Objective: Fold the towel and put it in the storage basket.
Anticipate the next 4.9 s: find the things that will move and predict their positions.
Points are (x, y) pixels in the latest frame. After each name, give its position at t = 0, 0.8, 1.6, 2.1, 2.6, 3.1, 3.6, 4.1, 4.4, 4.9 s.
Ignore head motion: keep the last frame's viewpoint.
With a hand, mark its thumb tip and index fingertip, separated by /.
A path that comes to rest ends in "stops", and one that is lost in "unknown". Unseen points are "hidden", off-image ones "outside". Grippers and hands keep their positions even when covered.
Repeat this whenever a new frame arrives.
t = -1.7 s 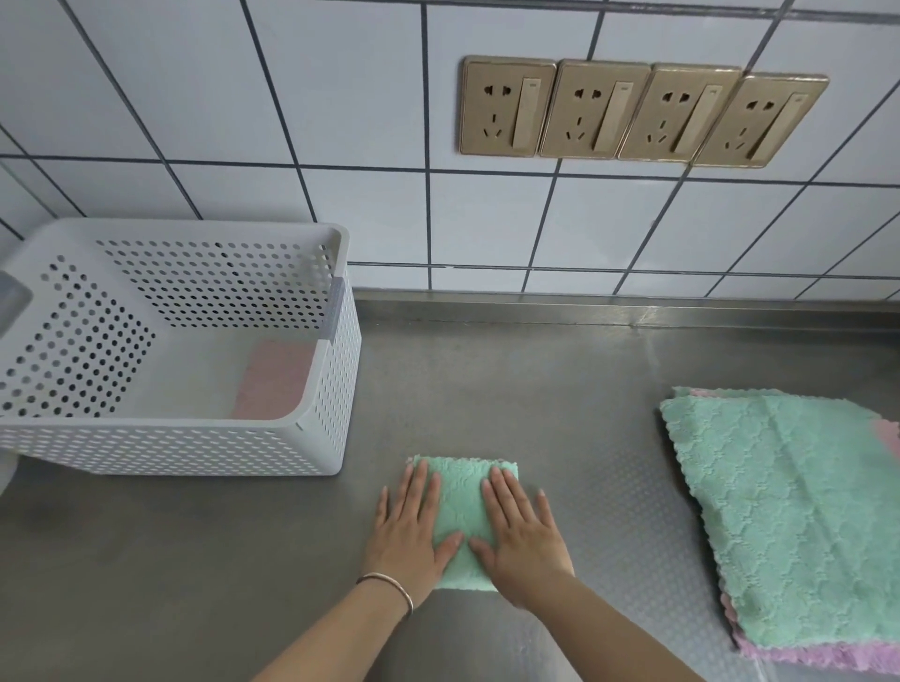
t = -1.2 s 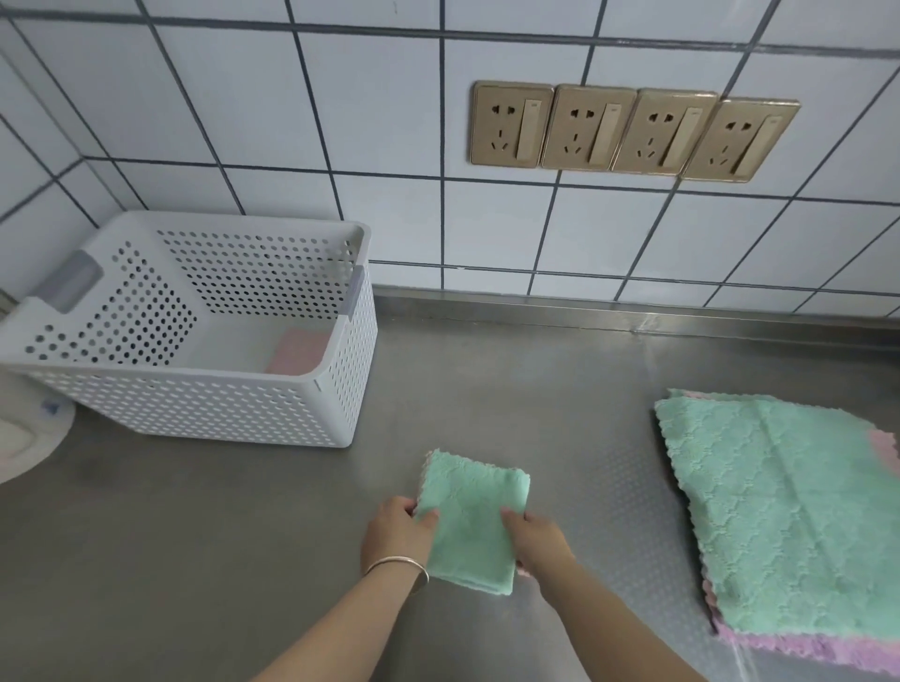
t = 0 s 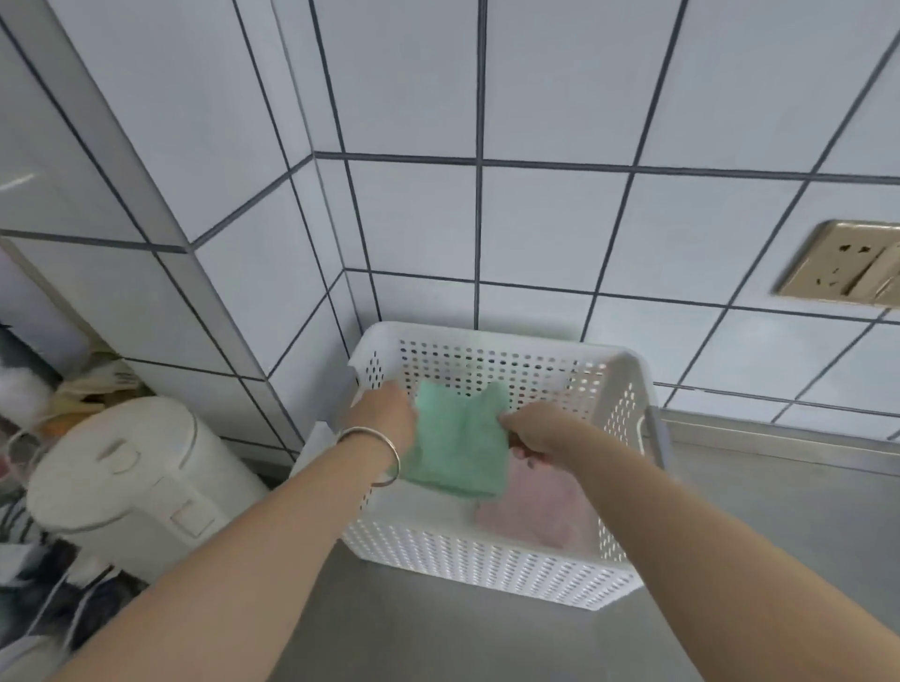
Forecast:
green and pink towel: (456, 440) (439, 465) (429, 451) stops
left hand: (402, 401)/(397, 410) (397, 434)/(402, 432) (529, 387)/(540, 380) outside outside outside outside (899, 474)/outside (866, 493)/outside outside
right hand: (503, 421)/(510, 438) (475, 459)/(476, 467) (548, 373)/(545, 387) outside outside outside outside outside outside outside

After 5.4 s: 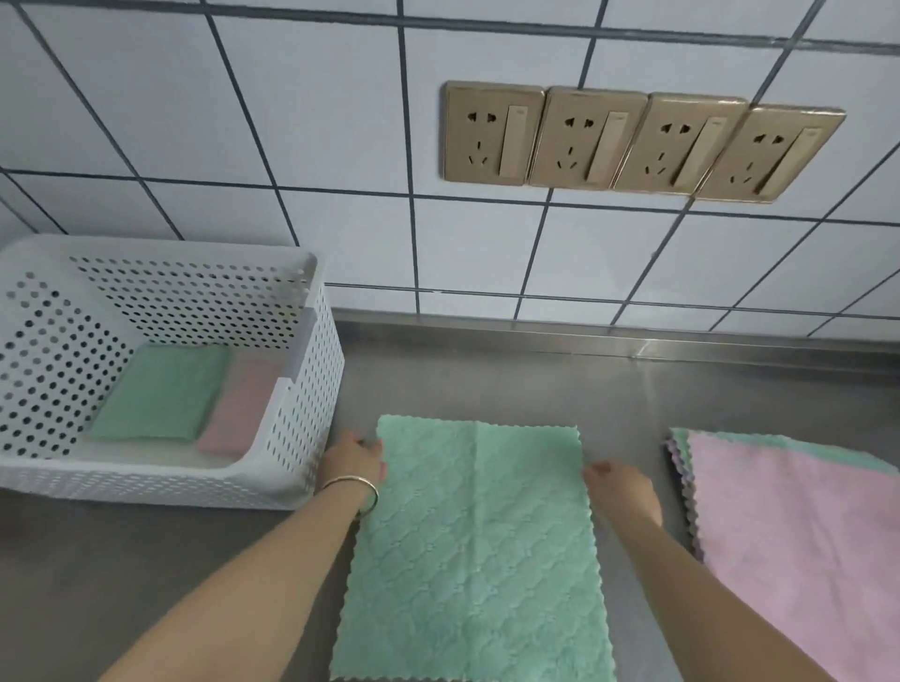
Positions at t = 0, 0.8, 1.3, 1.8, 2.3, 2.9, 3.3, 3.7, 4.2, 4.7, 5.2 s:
green and pink towel: (475, 546) (476, 544) (477, 551) (476, 546) (484, 581) (484, 587) (483, 572) (485, 572) (476, 568) (475, 570) (444, 569)
left hand: (375, 445)/(368, 454) (418, 533)/(423, 518) outside/(404, 659) (350, 614)/(367, 593) (352, 618)/(353, 617) (369, 539)/(377, 522) (371, 519)/(368, 501) (373, 517)/(366, 525) (489, 614)/(480, 550) (512, 587)/(510, 522) (471, 520)/(471, 522)
right hand: (591, 473)/(586, 480) (536, 578)/(538, 552) outside/(538, 671) outside/(584, 666) (617, 637)/(632, 660) (589, 565)/(597, 589) (583, 535)/(581, 527) (599, 530)/(609, 527) (600, 581)/(611, 582) (585, 590)/(588, 554) (475, 615)/(463, 587)

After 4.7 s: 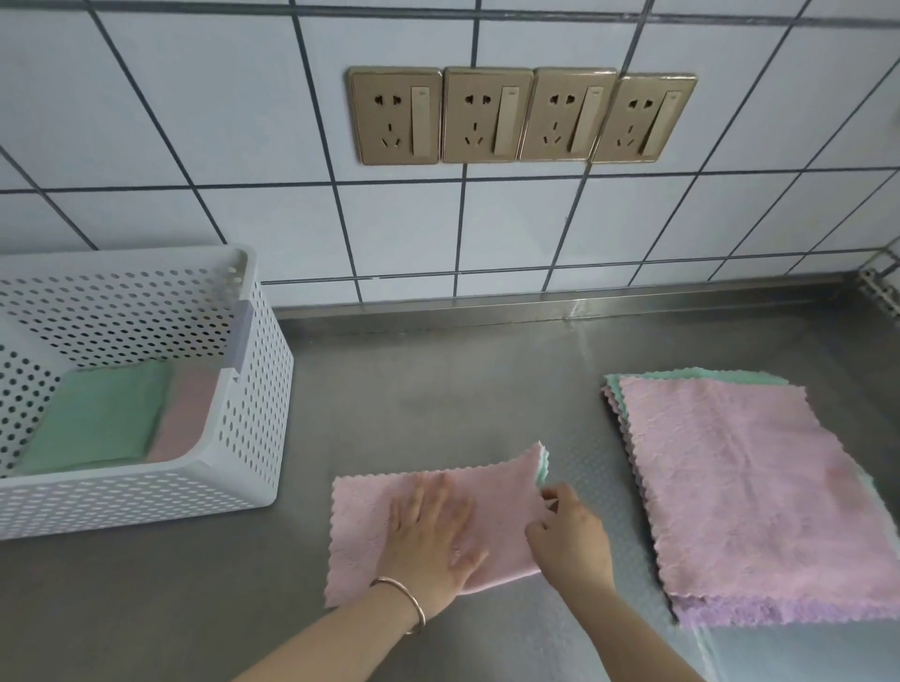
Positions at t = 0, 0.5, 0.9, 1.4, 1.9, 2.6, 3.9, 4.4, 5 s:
green and pink towel: (443, 529) (412, 529) (396, 531) (387, 535) (386, 536) (391, 534) (75, 330) (157, 381) (219, 419)
left hand: (479, 537)/(471, 480) (432, 482)/(432, 483) (369, 497)/(362, 502) (334, 510)/(329, 505) (363, 526)/(353, 480) (343, 547)/(325, 541) outside/(23, 305) unknown
right hand: (543, 525)/(543, 495) (446, 565)/(429, 539) (451, 592)/(417, 523) (445, 616)/(405, 526) (406, 557)/(406, 526) (444, 518)/(459, 487) (130, 326)/(134, 327) unknown

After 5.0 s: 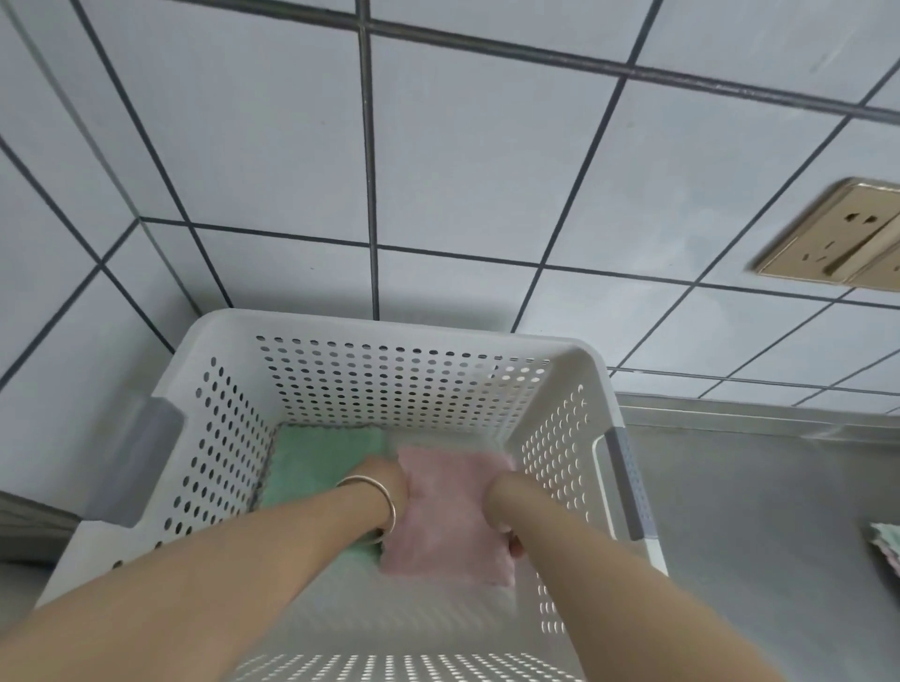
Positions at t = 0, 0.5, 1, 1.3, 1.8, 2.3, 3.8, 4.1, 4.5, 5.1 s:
green and pink towel: (449, 513) (456, 493) (476, 511) stops
green and pink towel: outside outside outside outside outside outside (780, 481) (696, 582) (673, 626) (650, 642)
left hand: (397, 475)/(387, 472) (412, 467)/(398, 452) (542, 400)/(543, 403) (855, 622)/(868, 642) outside outside outside outside outside (595, 519)/(594, 527)
right hand: (505, 514)/(506, 518) (510, 479)/(508, 466) (572, 393)/(561, 383) (874, 644)/(857, 662) outside outside outside outside outside (817, 562)/(803, 564)

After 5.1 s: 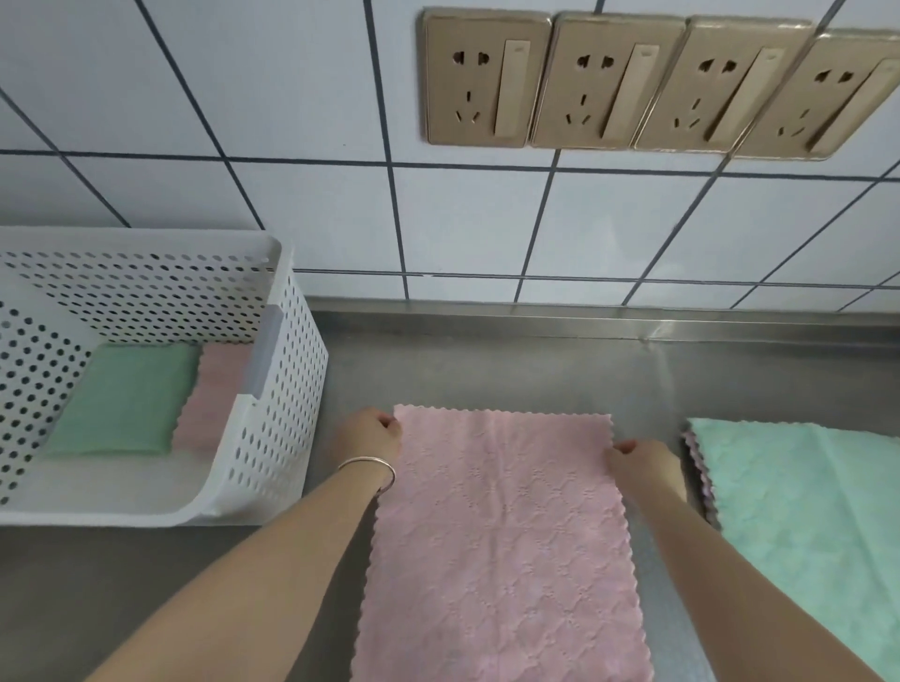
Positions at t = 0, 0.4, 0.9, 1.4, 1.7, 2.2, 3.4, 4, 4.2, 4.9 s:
green and pink towel: (502, 541) (500, 534) (501, 540) (502, 528) (504, 513) (497, 613) (494, 565) (492, 564) (492, 564) (444, 553)
left hand: (390, 419)/(396, 428) (393, 430)/(379, 423) outside/(446, 629) (369, 659)/(403, 628) (378, 596)/(383, 588) (354, 623)/(328, 661) (372, 504)/(364, 513) (480, 596)/(480, 551) (500, 609)/(494, 544) (457, 524)/(457, 545)
right hand: (613, 455)/(608, 459) (622, 460)/(636, 451) outside/(540, 660) outside/(593, 644) (639, 621)/(629, 611) (636, 661)/outside (595, 514)/(596, 527) (613, 546)/(625, 548) (598, 554)/(624, 558) (454, 631)/(440, 593)

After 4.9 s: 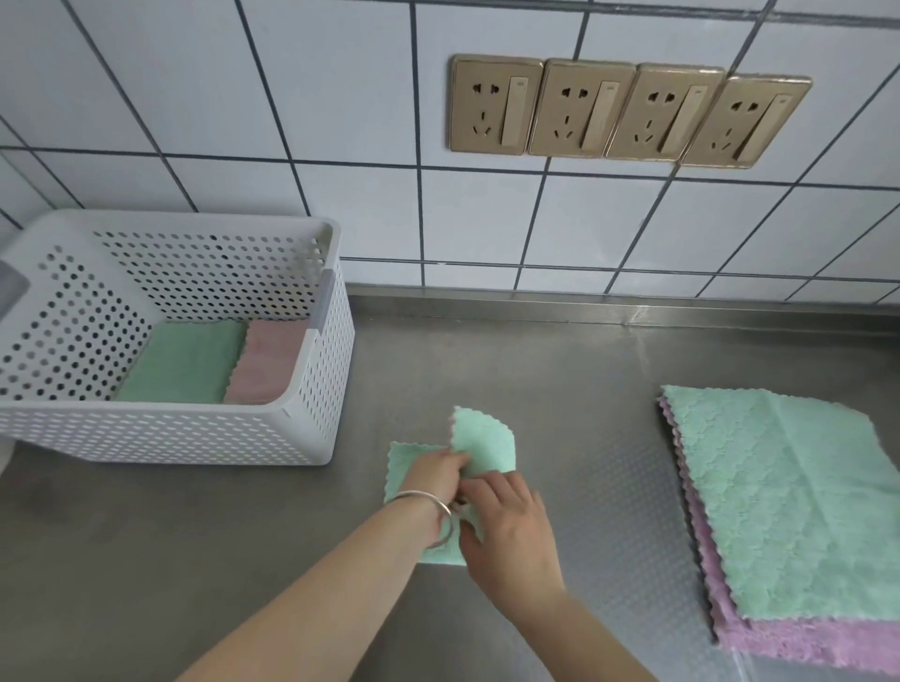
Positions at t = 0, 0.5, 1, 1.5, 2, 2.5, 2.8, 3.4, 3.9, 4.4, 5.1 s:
green and pink towel: (457, 485) (440, 502) (443, 506) (446, 503) (443, 504) (467, 513) (415, 442) (102, 253) (178, 349) (181, 357) (142, 356)
left hand: (468, 457)/(470, 467) (404, 477)/(401, 466) (400, 485)/(376, 458) (446, 509)/(430, 471) (404, 504)/(378, 501) (416, 494)/(429, 523) (325, 427)/(344, 474) (21, 229)/(37, 246) (114, 342)/(126, 336) (139, 321)/(164, 300) (187, 306)/(199, 313)
right hand: (469, 526)/(458, 498) (476, 570)/(468, 478) (466, 580)/(464, 510) (461, 496)/(479, 475) (496, 503)/(506, 474) (511, 506)/(510, 513) (472, 433)/(475, 454) (172, 244)/(172, 258) (227, 340)/(232, 345) (218, 334)/(232, 321) (188, 311)/(187, 308)

